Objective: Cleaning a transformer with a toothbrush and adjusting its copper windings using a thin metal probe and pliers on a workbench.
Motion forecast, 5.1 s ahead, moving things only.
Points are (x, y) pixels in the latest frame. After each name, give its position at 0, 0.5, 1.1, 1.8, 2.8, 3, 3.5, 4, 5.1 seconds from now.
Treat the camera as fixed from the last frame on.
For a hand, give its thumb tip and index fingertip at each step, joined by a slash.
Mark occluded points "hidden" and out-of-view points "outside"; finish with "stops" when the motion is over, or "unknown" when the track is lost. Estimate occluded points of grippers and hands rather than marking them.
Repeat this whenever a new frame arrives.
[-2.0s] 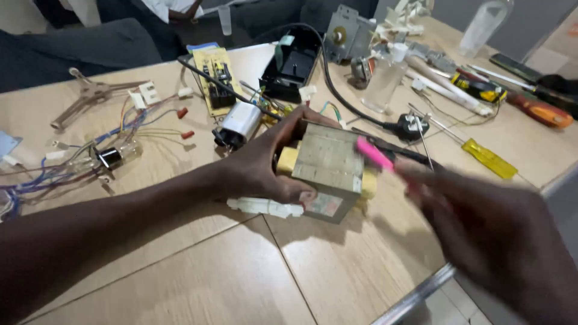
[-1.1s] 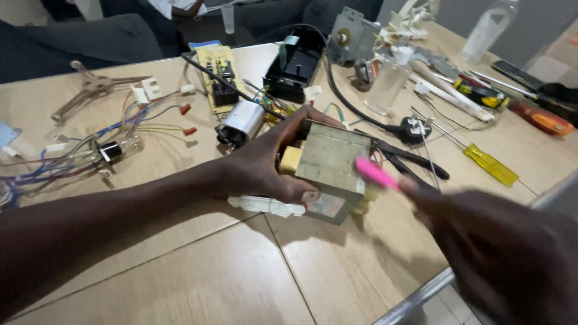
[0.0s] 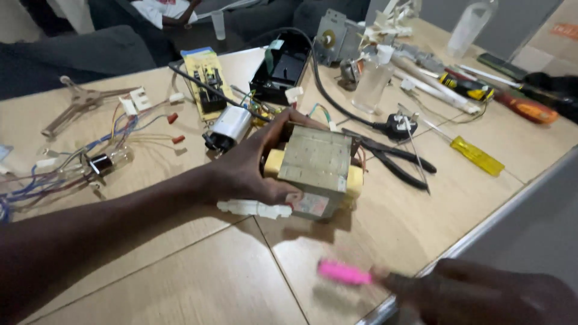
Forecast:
metal transformer with yellow coil: (315, 170) (315, 167) (310, 162) (321, 172) (322, 161) (320, 159) (321, 159) (319, 161) (319, 164)
pink toothbrush: (366, 276) (396, 185) (395, 193) (394, 211) stops
left hand: (296, 199)/(316, 142) (298, 193)/(315, 135) (290, 193)/(318, 124) (292, 220)/(328, 133) (287, 222)/(297, 107) (296, 201)/(305, 125) (299, 199)/(300, 131) (300, 223)/(298, 103) (307, 186)/(298, 132)
right hand: (412, 324)/(365, 276) (400, 203)/(393, 177) (312, 217)/(355, 121) (325, 224)/(349, 115) (337, 190)/(317, 93) (324, 185)/(320, 98) (317, 190)/(334, 104) (309, 184)/(341, 99) (415, 160)/(419, 164)

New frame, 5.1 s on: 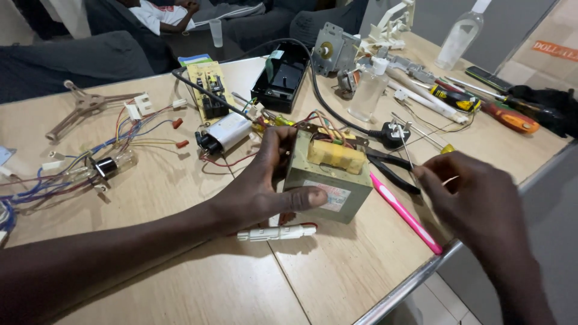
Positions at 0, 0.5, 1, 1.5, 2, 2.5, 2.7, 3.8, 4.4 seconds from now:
thin metal probe: (412, 164) (429, 171) (458, 181) (449, 207) (400, 218) (392, 223) (394, 223) (418, 222) (405, 219)
left hand: (319, 195)/(308, 143) (321, 192)/(314, 143) (324, 188)/(313, 137) (325, 193)/(313, 140) (322, 189)/(313, 138) (319, 192)/(311, 138) (320, 192)/(311, 139) (315, 181)/(313, 137) (313, 180)/(311, 137)
right hand: (417, 174)/(420, 178) (430, 173)/(428, 184) (400, 172)/(415, 172) (388, 181)/(406, 183) (359, 189)/(364, 187) (362, 200)/(378, 211) (370, 212)/(374, 213) (396, 198)/(420, 203) (391, 206)/(405, 221)

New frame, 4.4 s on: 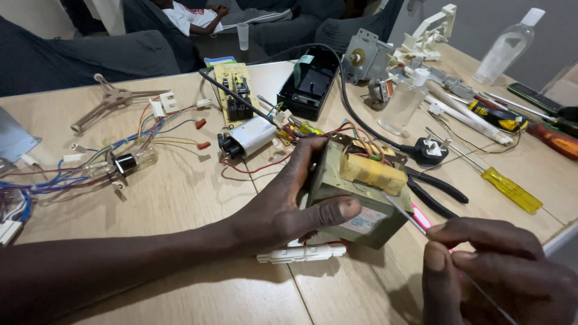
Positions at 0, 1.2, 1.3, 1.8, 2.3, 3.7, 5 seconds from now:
thin metal probe: (452, 255) (447, 251) (444, 250) (466, 250) (442, 250) (417, 264) (421, 256)
left hand: (351, 204)/(346, 151) (351, 203)/(347, 149) (351, 206)/(347, 151) (351, 210)/(349, 149) (355, 223)/(348, 154) (366, 233)/(321, 163) (366, 229)/(320, 160)
right hand: (435, 238)/(453, 260) (413, 221)/(425, 235) (421, 227)/(438, 241) (436, 231)/(464, 245) (489, 276)/(463, 256) (404, 269)/(405, 251) (417, 289)/(409, 229)

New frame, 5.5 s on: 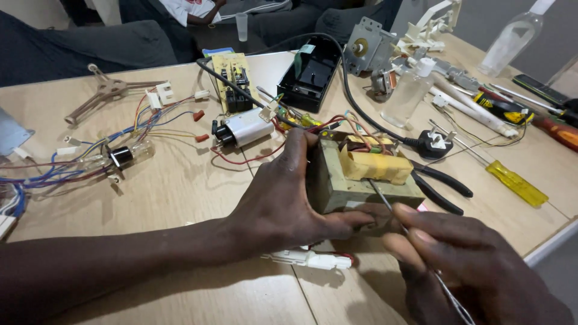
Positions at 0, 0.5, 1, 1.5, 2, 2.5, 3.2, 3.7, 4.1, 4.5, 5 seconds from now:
metal transformer with yellow coil: (367, 180) (364, 181) (366, 184) (371, 186) (373, 193) (371, 194) (373, 194) (374, 188) (375, 194) stops
thin metal probe: (421, 251) (438, 245) (411, 241) (412, 240) (527, 222) (483, 200) (431, 267) (433, 272) (561, 245) (532, 223) (509, 240)
left hand: (367, 224)/(319, 146) (365, 221)/(324, 146) (366, 222)/(326, 152) (362, 228)/(330, 154) (335, 197)/(367, 141) (347, 239)/(364, 141) (354, 233)/(364, 137) (354, 230)/(363, 132) (358, 244)/(364, 140) (357, 250)/(364, 140) (348, 253)/(363, 143)
right hand: (401, 260)/(409, 236) (464, 297)/(455, 247) (408, 287)/(411, 251) (417, 309)/(419, 260) outside/(573, 212) (473, 196)/(480, 196) (476, 319)/(449, 279) (469, 315)/(467, 287) (577, 239)/(549, 261) (515, 200)/(529, 223) (495, 216)/(506, 239)

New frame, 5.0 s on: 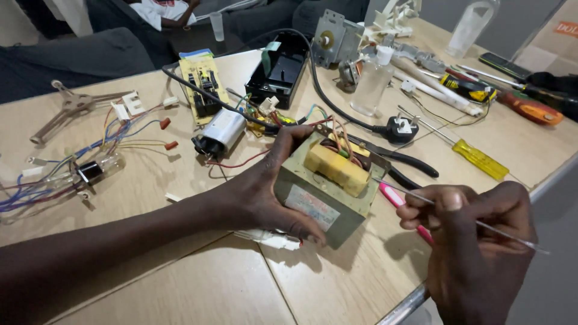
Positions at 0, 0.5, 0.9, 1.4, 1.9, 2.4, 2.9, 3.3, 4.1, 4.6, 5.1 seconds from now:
metal transformer with yellow coil: (331, 186) (330, 186) (327, 185) (328, 185) (327, 185) (323, 187) (323, 185) stops
thin metal probe: (461, 216) (470, 228) (462, 227) (443, 235) (442, 235) (408, 251) (417, 251) (422, 228) (409, 227) (412, 230) (406, 233)
left hand: (311, 244)/(323, 136) (312, 244)/(322, 136) (309, 243)/(321, 136) (310, 243)/(320, 134) (308, 242)/(318, 134) (303, 241)/(316, 132) (301, 241)/(314, 131) (300, 243)/(310, 129) stops
right hand: (447, 194)/(458, 215) (445, 197)/(457, 218) (441, 206)/(452, 225) (432, 212)/(444, 230) (420, 205)/(441, 231) (390, 217)/(406, 257) (391, 207)/(416, 245) (345, 201)/(364, 195) (354, 192)/(381, 211) (357, 192)/(384, 212) (353, 201)/(374, 212)

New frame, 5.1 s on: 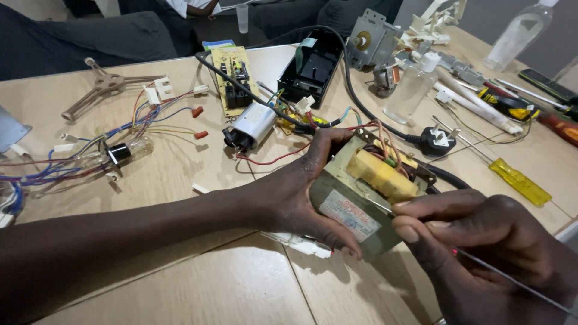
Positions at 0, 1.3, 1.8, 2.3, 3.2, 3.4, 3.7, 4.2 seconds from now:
metal transformer with yellow coil: (370, 192) (375, 204) (376, 197) (393, 197) (395, 199) (396, 199) (393, 198) (405, 213)
thin metal probe: (470, 256) (468, 275) (447, 266) (480, 265) (542, 247) (555, 238) (540, 232) (574, 259)
left hand: (344, 253)/(360, 132) (393, 275)/(331, 150) (383, 268)/(333, 154) (405, 288)/(374, 173) (390, 273)/(409, 220) (389, 273)/(410, 222) (382, 269)/(409, 222) (339, 271)/(384, 208)
right hand: (406, 213)/(432, 228) (416, 204)/(436, 233) (405, 228)/(437, 247) (470, 242)/(448, 229) (503, 207)/(465, 214) (501, 196)/(469, 212) (490, 194)/(455, 203) (572, 239)/(518, 227)

